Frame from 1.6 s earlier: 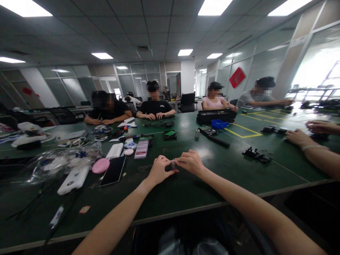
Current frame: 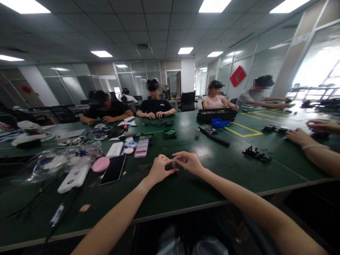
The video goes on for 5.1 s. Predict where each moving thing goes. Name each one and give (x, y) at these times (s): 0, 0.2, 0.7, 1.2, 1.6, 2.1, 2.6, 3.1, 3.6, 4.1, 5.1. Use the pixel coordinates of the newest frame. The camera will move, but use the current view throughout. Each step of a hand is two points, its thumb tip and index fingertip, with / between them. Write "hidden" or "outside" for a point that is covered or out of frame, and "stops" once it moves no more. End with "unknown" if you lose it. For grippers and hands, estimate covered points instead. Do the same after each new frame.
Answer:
right hand: (176, 161)/(173, 155) (178, 156)/(178, 148) (188, 154)/(186, 150) (187, 156)/(186, 152) (185, 151)/(184, 149) (176, 159)/(174, 158) (176, 160)/(174, 160) (177, 160)/(175, 159) (177, 160)/(176, 159) (178, 161)/(178, 161) (179, 162)/(176, 164)

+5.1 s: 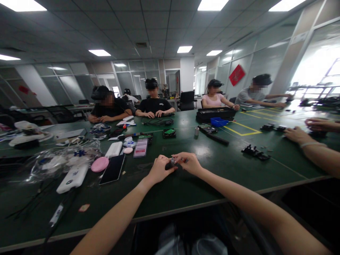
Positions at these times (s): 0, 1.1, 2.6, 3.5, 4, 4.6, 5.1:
right hand: (178, 161)/(175, 163) (176, 161)/(178, 164) (191, 149)/(191, 150) (186, 157)/(187, 155) (186, 153)/(186, 153) (176, 159)/(174, 158) (176, 160)/(174, 159)

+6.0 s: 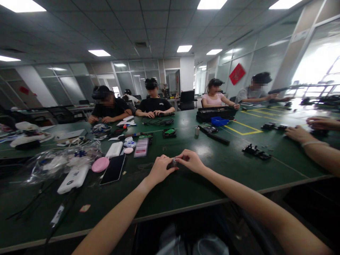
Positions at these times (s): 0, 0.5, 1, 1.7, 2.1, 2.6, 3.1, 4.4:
right hand: (177, 160)/(176, 159) (177, 160)/(174, 158) (177, 160)/(175, 158) (189, 155)/(190, 153) (187, 152)/(187, 152) (177, 157)/(174, 157) (177, 158)/(174, 158) (177, 161)/(175, 158)

